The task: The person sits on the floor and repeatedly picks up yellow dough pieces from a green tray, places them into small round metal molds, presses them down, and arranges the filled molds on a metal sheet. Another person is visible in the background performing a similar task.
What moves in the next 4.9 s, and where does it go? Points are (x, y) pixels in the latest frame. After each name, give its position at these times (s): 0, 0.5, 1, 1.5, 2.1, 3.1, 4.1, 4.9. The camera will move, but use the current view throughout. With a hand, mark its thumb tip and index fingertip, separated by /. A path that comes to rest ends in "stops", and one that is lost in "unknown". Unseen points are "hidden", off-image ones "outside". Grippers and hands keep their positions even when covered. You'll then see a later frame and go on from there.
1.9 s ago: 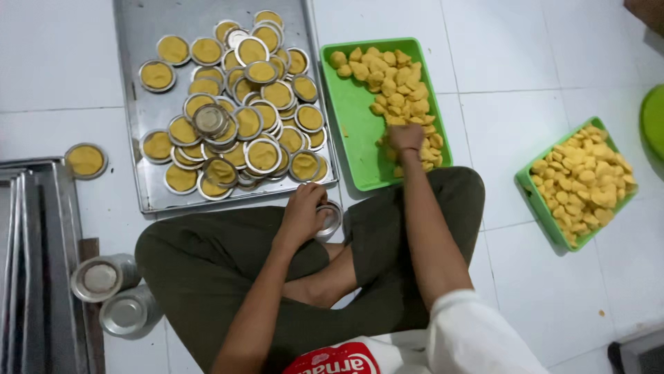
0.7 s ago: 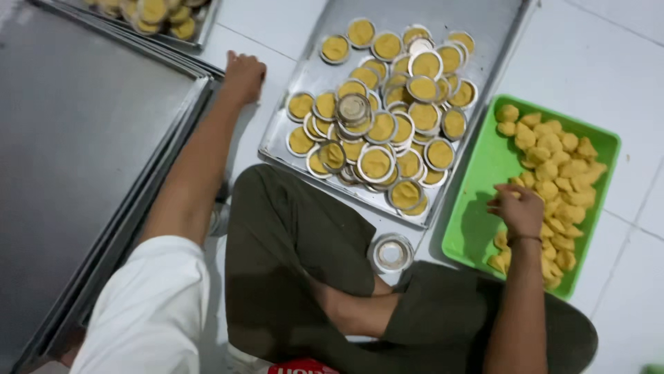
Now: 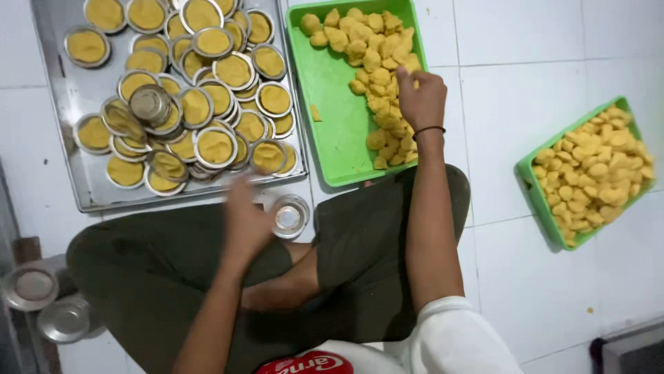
round metal mold with yellow dough: (123, 121) (102, 136) stops
small round metal mold: (288, 216) (302, 213) (299, 216) (281, 189) (269, 180) (273, 184) (279, 180) (282, 179)
yellow dough piece: hidden hidden hidden hidden hidden hidden (370, 92) (372, 107)
left hand: (285, 198)/(265, 172) (301, 241)/(306, 199) (293, 229)/(300, 207) (287, 186)/(270, 194) (278, 178)/(262, 190) (283, 186)/(268, 196) (287, 178)/(274, 186) (290, 180)/(275, 187)
right hand: (401, 66)/(420, 95) (365, 94)/(372, 76) (327, 110)/(322, 107) (344, 72)/(356, 87) (390, 94)/(389, 91) (401, 97)/(404, 98) (348, 95)/(358, 77) (351, 109)/(355, 101)

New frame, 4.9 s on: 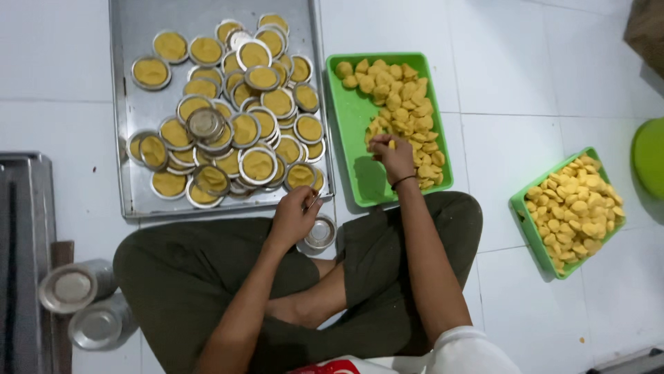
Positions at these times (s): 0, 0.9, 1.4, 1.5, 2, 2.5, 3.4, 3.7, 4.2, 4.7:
small round metal mold: (310, 202) (300, 185) (303, 188) (301, 189) (309, 182) (183, 44) stops
yellow dough piece: (390, 144) (291, 172) (297, 178) (297, 177) (308, 174) hidden hidden hidden hidden hidden
yellow dough piece: hidden (371, 131) (371, 131) (371, 131) (371, 131) (366, 134) (324, 183) (393, 157) (395, 154) (397, 151)
small yellow dough scrap: hidden hidden hidden hidden hidden hidden hidden (296, 182) (361, 170) (361, 170)
left hand: (320, 202)/(308, 208) (290, 174)/(292, 167) (308, 182)/(304, 160) (301, 184)/(300, 164) (296, 179)/(294, 163) (315, 196)/(313, 181) (314, 184)/(315, 176) (308, 184)/(310, 177) (362, 189)/(365, 170) (327, 250)/(325, 215)
right hand: (371, 145)/(375, 138) (294, 177)/(287, 144) (300, 171)/(296, 172) (303, 169)/(294, 171) (312, 167)/(313, 169) (367, 136)/(370, 130) (317, 193)/(312, 176) (390, 151)/(383, 157) (458, 141)/(440, 167) (401, 145)/(397, 134)

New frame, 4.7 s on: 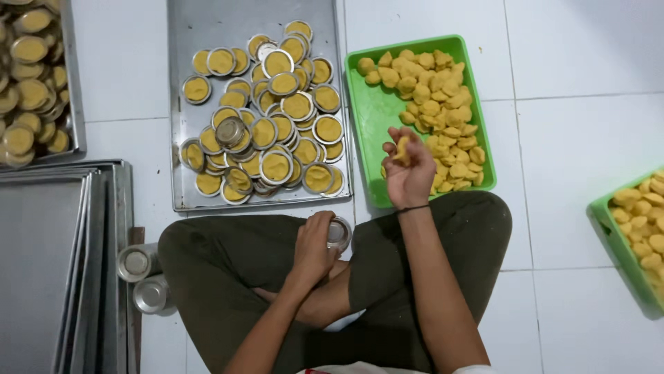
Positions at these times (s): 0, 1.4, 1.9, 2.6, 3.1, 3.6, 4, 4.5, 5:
small round metal mold: (336, 233) (313, 179) (306, 178) (309, 181) (309, 186) (303, 106) (297, 87) stops
small round metal mold: hidden (308, 224) (308, 224) (308, 224) (308, 224) (279, 180) (297, 181) (303, 186) (312, 191)
yellow dough piece: (402, 149) (303, 179) (295, 177) (296, 181) (294, 187) hidden hidden hidden hidden
yellow dough piece: hidden hidden hidden hidden hidden hidden (384, 80) (388, 115) (306, 191)
left hand: (337, 250)/(335, 215) (308, 184)/(306, 166) (293, 174)/(300, 163) (303, 181)/(299, 162) (310, 179)/(302, 167) (268, 164)/(275, 162) (288, 166)/(297, 163) (290, 171)/(298, 170) (291, 175)/(317, 175)
right hand: (407, 143)/(404, 130) (316, 171)/(318, 177) (298, 181)/(298, 173) (308, 171)/(311, 166) (304, 177)/(309, 173) (340, 106)/(341, 91) (390, 84)/(386, 75) (391, 103)/(390, 129) (297, 195)/(300, 182)

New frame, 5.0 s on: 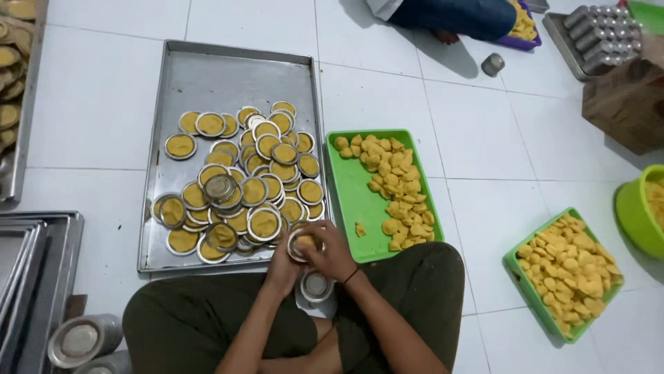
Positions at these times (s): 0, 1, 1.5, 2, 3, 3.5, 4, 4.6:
small round metal mold: (302, 244) (297, 236) (294, 238) (275, 127) (239, 64) stops
small round metal mold: (316, 285) (316, 285) (316, 285) (316, 285) (318, 278) (307, 250) (301, 254) (299, 250)
small yellow dough scrap: (360, 229) (360, 229) (360, 229) (360, 229) (360, 229) (360, 229) (360, 229) (354, 208)
left hand: (286, 227)/(308, 229) (309, 237)/(301, 215) (290, 231)/(290, 221) (326, 263)/(315, 234) (305, 293)/(325, 266) (308, 243)/(295, 253) (299, 245)/(287, 254) (295, 241)/(286, 249)
right hand: (297, 246)/(299, 233) (303, 224)/(300, 222) (296, 238)/(295, 216) (331, 169)/(335, 155) (405, 172)/(402, 176) (377, 186)/(381, 177) (402, 169)/(397, 197) (357, 212)/(356, 208)

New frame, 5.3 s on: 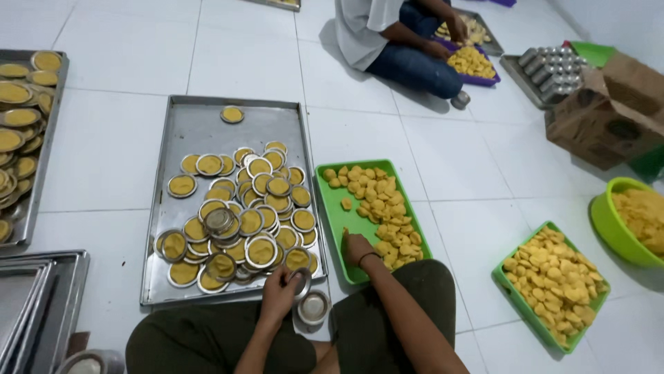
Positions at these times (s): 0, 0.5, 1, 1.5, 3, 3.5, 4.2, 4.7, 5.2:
small round metal mold: (299, 282) (299, 284) (300, 274) (287, 256) (299, 198) (280, 182) stops
small round metal mold: (313, 306) (313, 306) (313, 306) (313, 306) (313, 306) (316, 312) (302, 281) (302, 263) (306, 263)
yellow dough piece: (347, 204) (347, 204) (347, 204) (347, 204) (347, 204) (347, 197) (328, 262) (301, 263) (304, 260)
left hand: (298, 275)/(286, 283) (298, 276)/(287, 283) (294, 267)/(292, 274) (278, 255)/(287, 253) (311, 272)/(305, 265) (303, 321)/(316, 302) (301, 270)/(303, 269) (303, 256)/(303, 260) (306, 256)/(307, 250)
right hand: (348, 253)/(346, 233) (344, 229)/(343, 228) (316, 227)/(328, 243) (289, 251)/(279, 242) (319, 220)/(319, 204) (342, 198)/(343, 193) (320, 262)/(322, 246) (297, 275)/(299, 241) (306, 255)/(304, 246)

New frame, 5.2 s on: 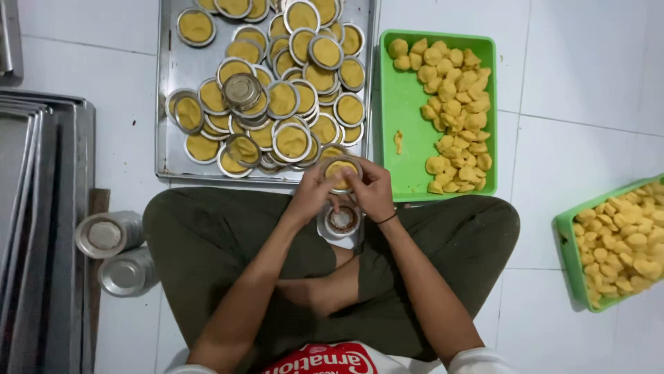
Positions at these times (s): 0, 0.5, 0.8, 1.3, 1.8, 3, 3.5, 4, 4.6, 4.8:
small round metal mold: (341, 173) (343, 177) (347, 79) (335, 52) stops
small round metal mold: (341, 218) (341, 218) (341, 218) (344, 227) (352, 224) (333, 162) (333, 173) stops
yellow dough piece: hidden hidden hidden (436, 161) (451, 143) (338, 166) (338, 172) (333, 167) stops
left hand: (344, 171)/(346, 162) (349, 187)/(348, 170) (366, 218)/(362, 181) (340, 243)/(350, 208) (357, 230)/(347, 226) (325, 158)/(333, 145) (350, 179)/(349, 154) (339, 174)/(335, 155) (348, 180)/(339, 154) (335, 164)/(338, 157)
right hand: (344, 169)/(343, 157) (350, 171)/(344, 169) (394, 141)/(414, 106) (435, 149)/(444, 166) (446, 141)/(458, 127) (336, 173)/(335, 147) (342, 169)/(341, 161) (333, 175)/(339, 155) (332, 171)/(335, 154) (340, 165)/(340, 161)

